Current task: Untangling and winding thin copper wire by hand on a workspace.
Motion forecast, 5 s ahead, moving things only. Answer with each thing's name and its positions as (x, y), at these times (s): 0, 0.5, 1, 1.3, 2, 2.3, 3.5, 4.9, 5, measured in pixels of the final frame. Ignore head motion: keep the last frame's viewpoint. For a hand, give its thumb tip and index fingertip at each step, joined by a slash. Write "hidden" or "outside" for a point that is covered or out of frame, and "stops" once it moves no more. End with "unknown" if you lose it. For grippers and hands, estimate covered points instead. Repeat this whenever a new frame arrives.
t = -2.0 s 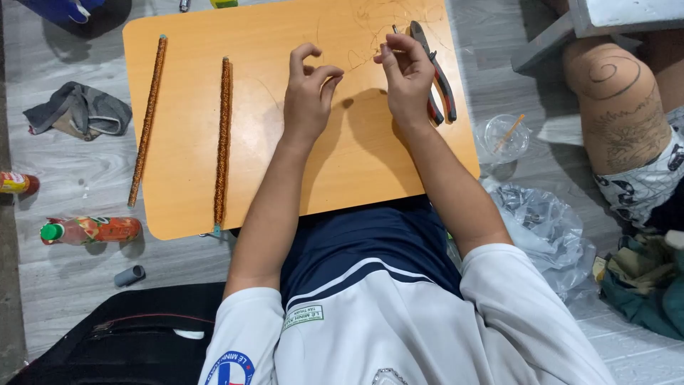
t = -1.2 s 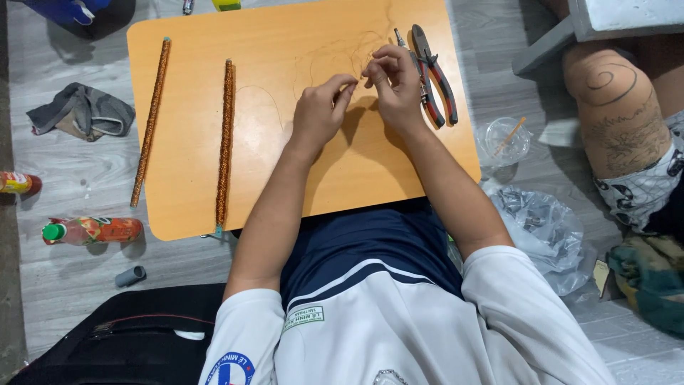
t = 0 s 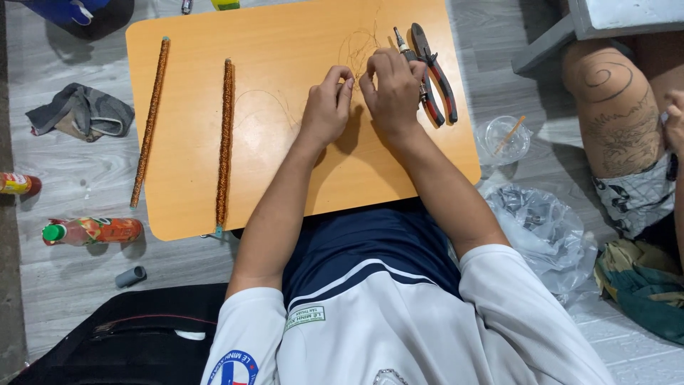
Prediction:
tangled thin copper wire: (357, 60) (347, 62) (347, 66) (357, 66) (374, 63) (367, 77) (362, 60) stops
left hand: (350, 81)/(351, 85) (348, 77)/(346, 83) (349, 81)/(349, 85) (357, 81)/(349, 78) (351, 88)/(354, 94) (340, 88)/(345, 105) (379, 119)/(358, 80) (294, 55)/(323, 71) (289, 54)/(320, 72)
right hand: (372, 67)/(370, 72) (352, 78)/(352, 76) (353, 80)/(350, 79) (374, 57)/(372, 60) (409, 42)/(427, 39) (429, 29)/(465, 14) (365, 61)/(372, 54) (436, 36)/(441, 30) (451, 26)/(460, 28)

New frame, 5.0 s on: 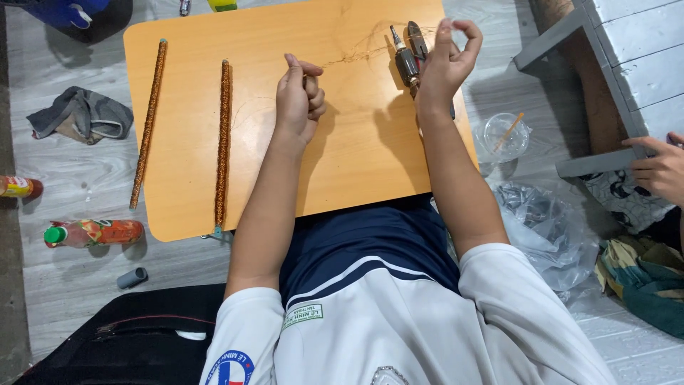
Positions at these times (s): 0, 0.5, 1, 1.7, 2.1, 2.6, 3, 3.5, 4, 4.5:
tangled thin copper wire: (361, 55) (357, 56) (349, 73) stops
left hand: (287, 54)/(318, 72) (274, 54)/(306, 60) (297, 53)/(326, 76) (337, 85)/(343, 81) (341, 78)/(341, 81) (340, 78)/(340, 76) (344, 82)/(343, 84) (343, 79)/(343, 80) (345, 83)/(344, 84) (344, 91)/(341, 92)
right hand: (449, 24)/(458, 25) outside unknown

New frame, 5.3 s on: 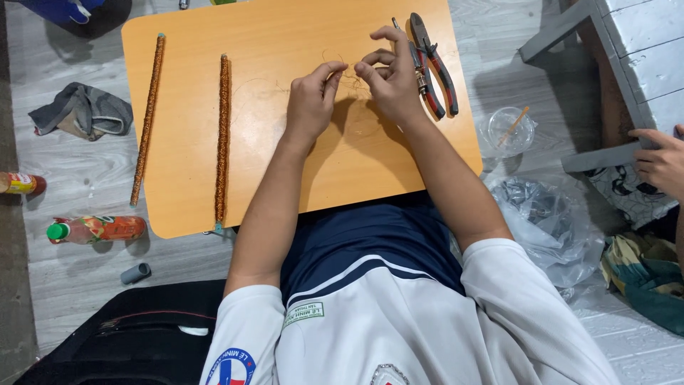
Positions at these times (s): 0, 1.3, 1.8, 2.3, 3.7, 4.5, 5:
tangled thin copper wire: (355, 75) (364, 60) (346, 52) (385, 39) (372, 38) (367, 37) (385, 42)
left hand: (342, 74)/(347, 67) (332, 68)/(335, 60) (310, 61)/(315, 46) (328, 72)/(339, 68) (347, 86)/(342, 77) (327, 74)/(330, 87) (331, 64)/(333, 79)
right hand: (354, 64)/(371, 42) (387, 37)/(388, 38) (375, 50)/(372, 50) (393, 36)/(391, 28) (403, 53)/(397, 45) (371, 58)/(366, 51) (411, 28)/(406, 18)

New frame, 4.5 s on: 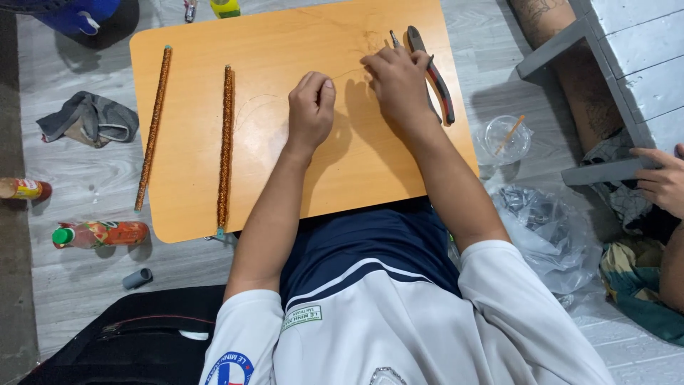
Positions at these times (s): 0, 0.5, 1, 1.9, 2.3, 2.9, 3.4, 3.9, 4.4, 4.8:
tangled thin copper wire: (366, 48) (383, 53) (353, 62) (352, 72) (347, 71) (361, 68) (352, 68) (356, 67) (351, 74) (361, 69)
left hand: (327, 83)/(330, 96) (330, 73)/(332, 88) (350, 87)/(351, 69) (335, 78)/(343, 71) (309, 76)/(321, 61) (349, 90)/(353, 93) (349, 88)/(351, 84) (343, 82)/(345, 76) (336, 85)/(338, 82) (339, 90)/(344, 86)
right hand: (370, 68)/(364, 61) (408, 39)/(403, 30) (361, 69)/(366, 67) (362, 80)/(365, 80) (383, 67)/(381, 66) (375, 62)/(383, 51) (355, 72)/(372, 63) (360, 80)/(359, 80) (367, 76)/(359, 79) (400, 54)/(395, 35)

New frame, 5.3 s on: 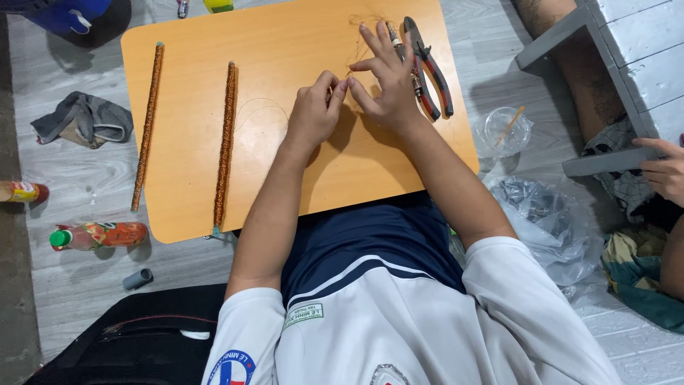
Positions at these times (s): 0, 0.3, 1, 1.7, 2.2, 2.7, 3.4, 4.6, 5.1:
tangled thin copper wire: (356, 58) (357, 53) (367, 73) (357, 62) (374, 51) (377, 50) (366, 50) (375, 45) (372, 51)
left hand: (344, 83)/(337, 96) (338, 75)/(327, 97) (333, 80)/(334, 86) (350, 92)/(344, 86) (328, 75)/(331, 82) (331, 76)/(333, 82) (321, 74)/(324, 79) (296, 63)/(305, 69) (292, 64)/(301, 71)
right hand: (349, 76)/(352, 72) (359, 67)/(367, 79) (372, 65)/(373, 66) (350, 82)/(345, 76) (389, 47)/(387, 49) (394, 48)/(389, 44) (383, 54)/(375, 49) (454, 23)/(443, 21) (483, 23)/outside

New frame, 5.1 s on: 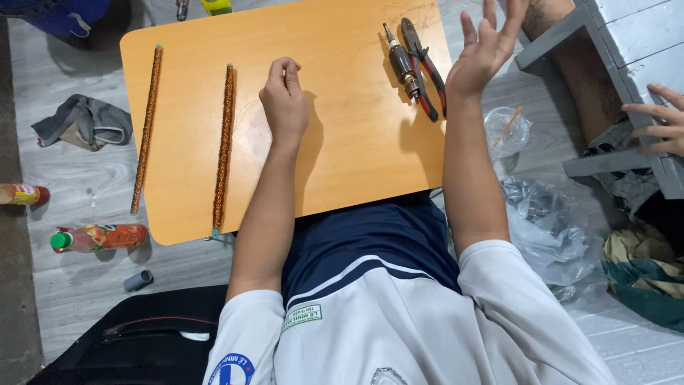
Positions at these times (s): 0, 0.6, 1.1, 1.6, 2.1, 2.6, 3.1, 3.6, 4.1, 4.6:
tangled thin copper wire: (369, 51) (337, 77) (357, 58) (346, 67) (355, 61) (359, 61) (339, 69) (339, 71) stops
left hand: (289, 65)/(299, 72) (284, 63)/(293, 66) (303, 72)/(308, 72) (339, 74)/(340, 59) (328, 75)/(332, 80) (322, 68)/(323, 68) (339, 76)/(338, 77) (340, 82)/(338, 84) stops
right hand: (479, 22)/outside (358, 87)/(358, 92) (366, 63)/(365, 66) (348, 77)/(345, 59) (364, 61)/(364, 61) (373, 58)/(370, 59) (347, 74)/(346, 72) (354, 74)/(351, 76) (343, 79)/(347, 72) (348, 75)/(343, 73)

